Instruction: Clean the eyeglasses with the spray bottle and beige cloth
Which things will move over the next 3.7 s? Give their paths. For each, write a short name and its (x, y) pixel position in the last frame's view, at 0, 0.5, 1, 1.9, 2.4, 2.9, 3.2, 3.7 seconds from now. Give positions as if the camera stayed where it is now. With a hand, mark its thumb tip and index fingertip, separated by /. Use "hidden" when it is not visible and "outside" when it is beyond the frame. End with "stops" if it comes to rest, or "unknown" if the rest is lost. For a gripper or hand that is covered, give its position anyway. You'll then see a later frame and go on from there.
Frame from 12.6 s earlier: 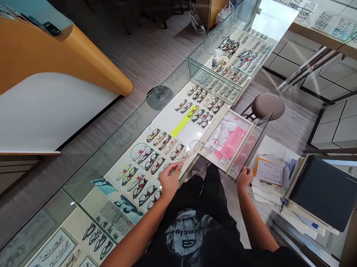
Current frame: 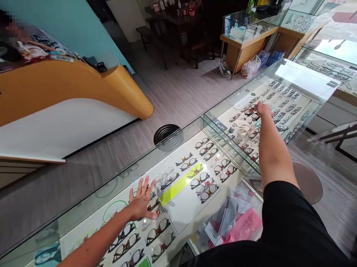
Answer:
dark round eyeglasses with red tag: (252, 110) (250, 109) (240, 148) (214, 245) (185, 205) (176, 193) stops
left hand: (153, 218)/(154, 181) (156, 220)/(154, 182) (158, 217)/(157, 178) (164, 207)/(159, 184) (163, 208)/(158, 184) stops

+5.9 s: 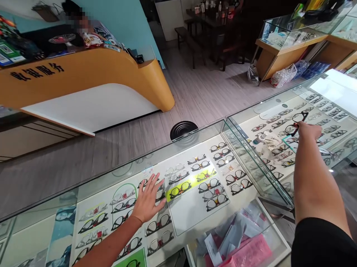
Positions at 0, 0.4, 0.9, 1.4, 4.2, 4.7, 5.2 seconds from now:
black round eyeglasses with red tag: (296, 123) (299, 159) outside (203, 242) (186, 203) stops
thin dark-framed eyeglasses: hidden hidden hidden hidden hidden (303, 160) outside
left hand: (165, 198)/(165, 182) (169, 197)/(168, 181) (172, 200)/(171, 179) (173, 199)/(171, 180) (164, 196)/(165, 180) (168, 195)/(167, 179) (171, 196)/(171, 179)
right hand: (296, 125)/(304, 124) (302, 161)/(303, 162) outside (204, 239)/(204, 242) unknown

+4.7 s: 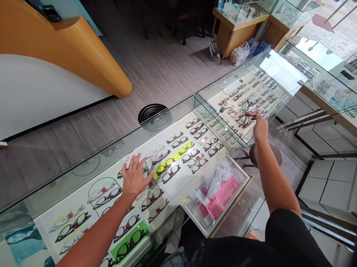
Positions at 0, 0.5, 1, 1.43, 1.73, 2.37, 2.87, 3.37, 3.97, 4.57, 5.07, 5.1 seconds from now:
thin dark-framed eyeglasses: (248, 113) (226, 213) (190, 193) (180, 181) (179, 179) stops
thin round eyeglasses with red tag: hidden hidden hidden hidden hidden hidden (259, 110) (257, 114) (256, 119) (219, 219) (186, 191) (186, 189)
right hand: (261, 110)/(245, 114) (239, 220)/(228, 210) (197, 193)/(190, 190) (186, 184)/(181, 181) (183, 182)/(179, 178) (215, 194)/(212, 190) (267, 124)/(261, 124) unknown

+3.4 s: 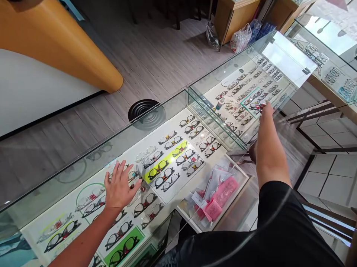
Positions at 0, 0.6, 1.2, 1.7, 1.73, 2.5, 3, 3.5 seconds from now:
thin round eyeglasses with red tag: (260, 112) (258, 118) (215, 230) (180, 198) (180, 196) (175, 195) stops

